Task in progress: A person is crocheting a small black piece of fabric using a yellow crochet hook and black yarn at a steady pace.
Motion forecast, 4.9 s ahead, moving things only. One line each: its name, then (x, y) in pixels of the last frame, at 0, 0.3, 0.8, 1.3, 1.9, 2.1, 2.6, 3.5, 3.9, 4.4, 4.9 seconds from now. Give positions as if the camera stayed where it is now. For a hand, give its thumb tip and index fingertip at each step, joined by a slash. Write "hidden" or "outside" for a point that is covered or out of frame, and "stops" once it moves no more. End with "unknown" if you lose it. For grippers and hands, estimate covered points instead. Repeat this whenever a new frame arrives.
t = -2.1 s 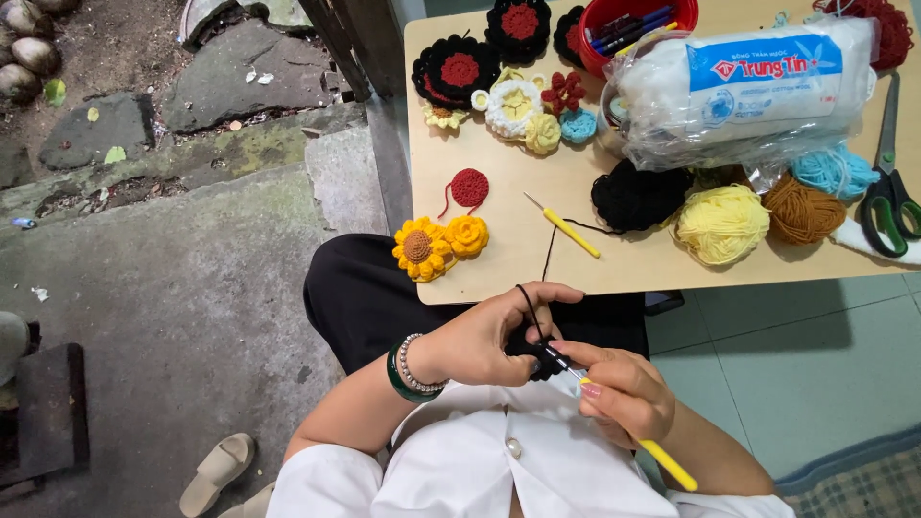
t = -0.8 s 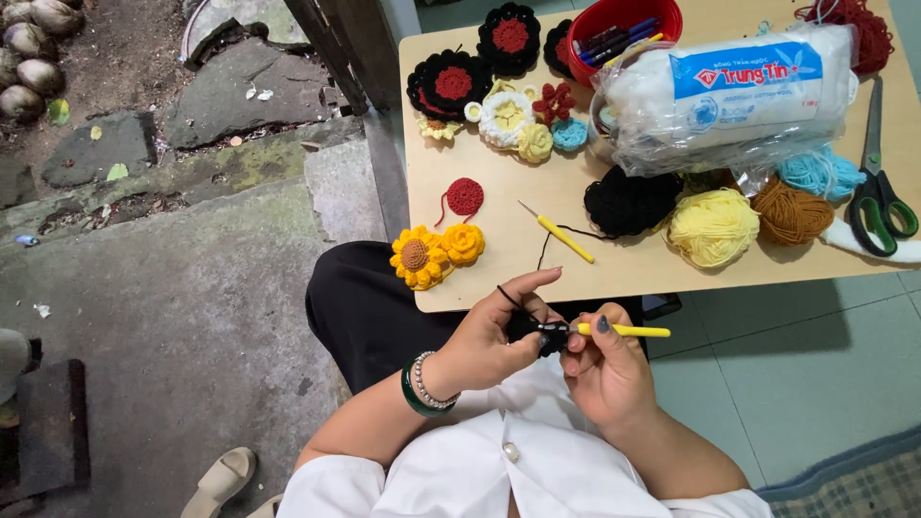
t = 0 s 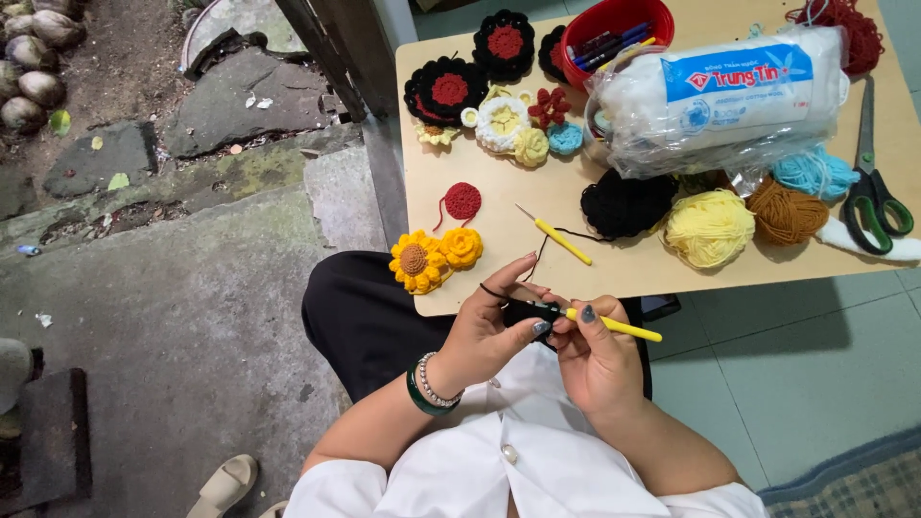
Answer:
yellow crochet hook: (602, 322) (603, 332) (610, 341) (617, 368) (623, 387) (619, 393) (636, 381) (590, 315) (589, 362) (617, 320) (600, 346)
small black crochet piece: (532, 318) (534, 323) (534, 333) (532, 340) (529, 346) (527, 350) (528, 364) (524, 320) (517, 320) (538, 332) (527, 329)
left hand: (541, 323)/(532, 257) (535, 316)/(530, 260) (535, 322)/(537, 265) (532, 325)/(538, 268) (532, 340)/(539, 277) (527, 338)/(538, 283) (534, 347)/(552, 308) (538, 326)/(523, 267) (536, 324)/(489, 276) (534, 364)/(528, 295) (544, 334)/(522, 300)
right hand: (585, 308)/(584, 309) (581, 319)/(578, 316) (587, 338)/(581, 329) (582, 357)/(579, 347) (587, 375)/(582, 364) (587, 379)/(581, 370) (607, 379)/(595, 369) (577, 308)/(571, 311) (543, 358)/(544, 346) (603, 319)/(595, 322) (564, 341)/(563, 343)

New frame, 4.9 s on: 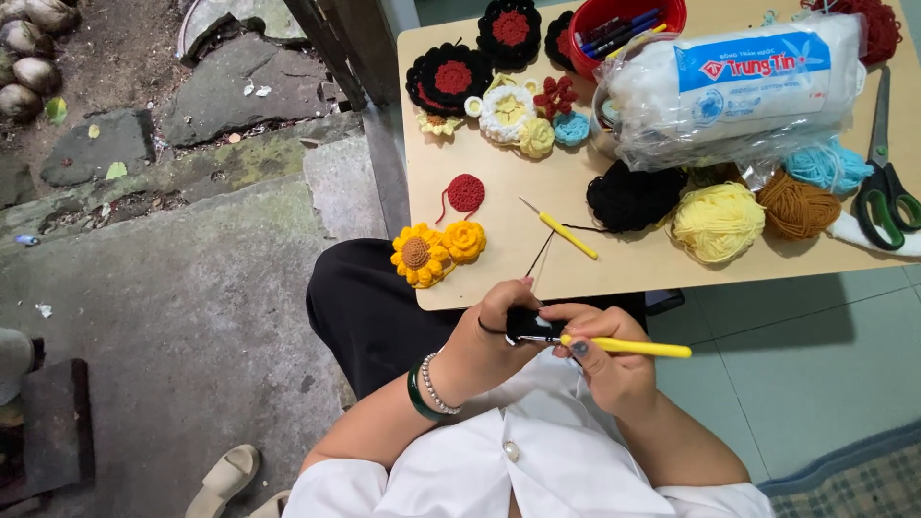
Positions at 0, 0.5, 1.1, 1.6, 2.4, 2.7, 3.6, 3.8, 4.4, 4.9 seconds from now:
yellow crochet hook: (607, 344) (618, 326) (613, 335) (616, 325) (644, 345) (645, 352) (637, 339) (630, 330) (616, 312) (621, 316)
small black crochet piece: (532, 325) (544, 339) (540, 346) (552, 302) (547, 351) (545, 357) (533, 378) (538, 367) (537, 322) (530, 316)
left hand: (550, 331)/(528, 295) (551, 360)/(554, 282) (552, 366)/(578, 303) (565, 314)/(522, 258) (548, 366)/(552, 264) (539, 371)/(559, 276) (524, 384)/(579, 347) (535, 376)/(575, 330) (543, 337)/(547, 272) (543, 327)/(546, 259)
right hand: (570, 337)/(569, 340) (596, 319)/(590, 322) (583, 332)/(580, 335) (594, 305)/(593, 314) (617, 349)/(611, 343) (614, 356)/(608, 353) (615, 365)/(603, 358) (610, 348)/(603, 349) (604, 300)/(597, 311) (590, 299)/(594, 309)

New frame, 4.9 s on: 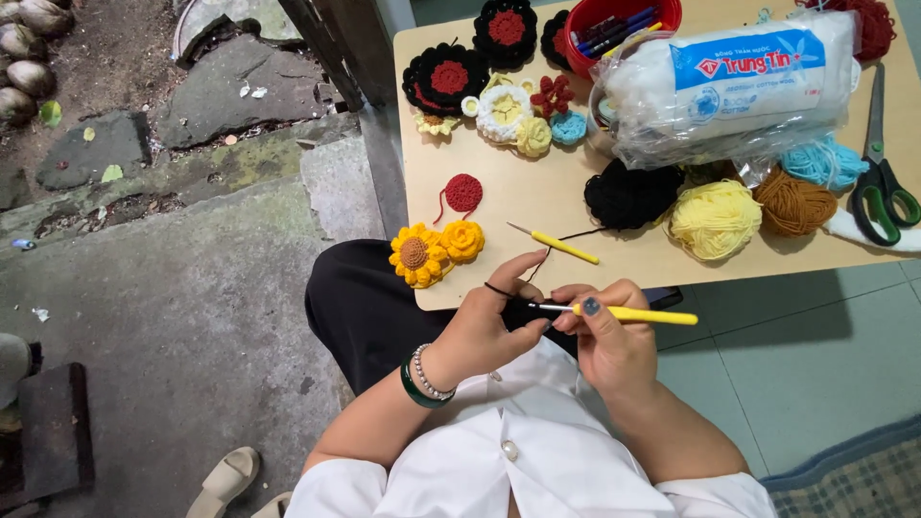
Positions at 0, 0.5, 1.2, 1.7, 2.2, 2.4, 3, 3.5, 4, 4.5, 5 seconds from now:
yellow crochet hook: (619, 312) (620, 298) (598, 305) (551, 255) (583, 230) (596, 255) (554, 317) (567, 298) (578, 305) (564, 315) (567, 313)
left hand: (541, 325)/(543, 257) (537, 315)/(545, 301) (540, 310)/(544, 305) (540, 314)/(537, 312) (548, 318)/(551, 314) (543, 317)/(546, 309) (539, 310)/(535, 305) (516, 277)/(528, 291) (516, 280)/(527, 294) (521, 283)/(528, 299) (522, 284)/(530, 299)
right hand: (587, 295)/(592, 306) (603, 284)/(596, 292) (565, 293)/(576, 307) (530, 264)/(555, 270) (552, 236)/(569, 261) (568, 239)/(576, 259) (549, 305)/(547, 304) (551, 302)/(541, 296) (559, 295)/(550, 290) (554, 301)/(544, 301) (559, 303)/(553, 301)

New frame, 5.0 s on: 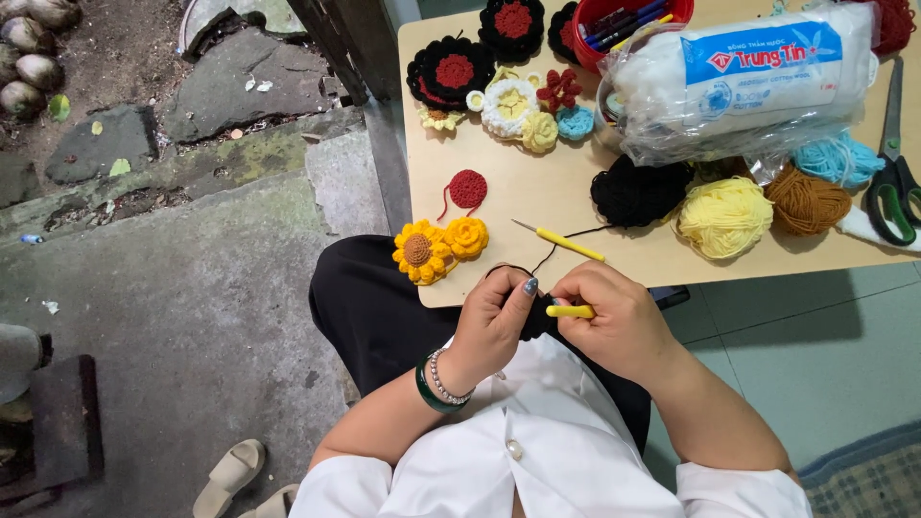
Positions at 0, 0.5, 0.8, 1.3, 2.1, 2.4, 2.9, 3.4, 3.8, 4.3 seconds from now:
small black crochet piece: (537, 317) (540, 317) (542, 319) (544, 323) (517, 310) (525, 300) (529, 300) (532, 299) (534, 295) (532, 289)
spare yellow crochet hook: (561, 240) (561, 240) (561, 240) (561, 240) (561, 240) (561, 240) (563, 215) (570, 209) (568, 211) (587, 220)
left hand: (528, 281)/(536, 296) (531, 283)/(536, 298) (533, 287)/(539, 300) (543, 298)/(543, 311) (504, 337)/(519, 282) (460, 299)/(481, 238) (416, 263)/(426, 239) (382, 244)/(392, 208) (393, 289)/(414, 264) (407, 240)/(405, 204)
right hand: (566, 301)/(559, 298) (564, 301)/(561, 300) (573, 308)/(570, 305) (571, 307)/(568, 303) (538, 328)/(528, 313) (551, 317)/(539, 303) (554, 319)/(544, 304) (558, 322)/(546, 307) (556, 317)/(546, 301) (556, 309)/(547, 292)

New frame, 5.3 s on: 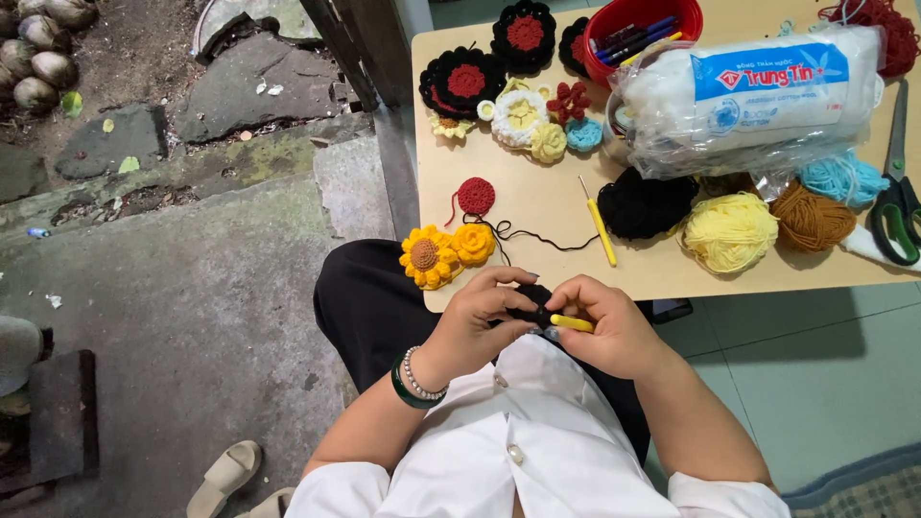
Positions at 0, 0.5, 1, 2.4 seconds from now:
yellow crochet hook: (571, 322) (578, 309) (575, 296) (575, 308)
right hand: (559, 333)/(552, 308) (565, 318)/(547, 306) (560, 308)/(550, 303) (570, 318)/(558, 314)

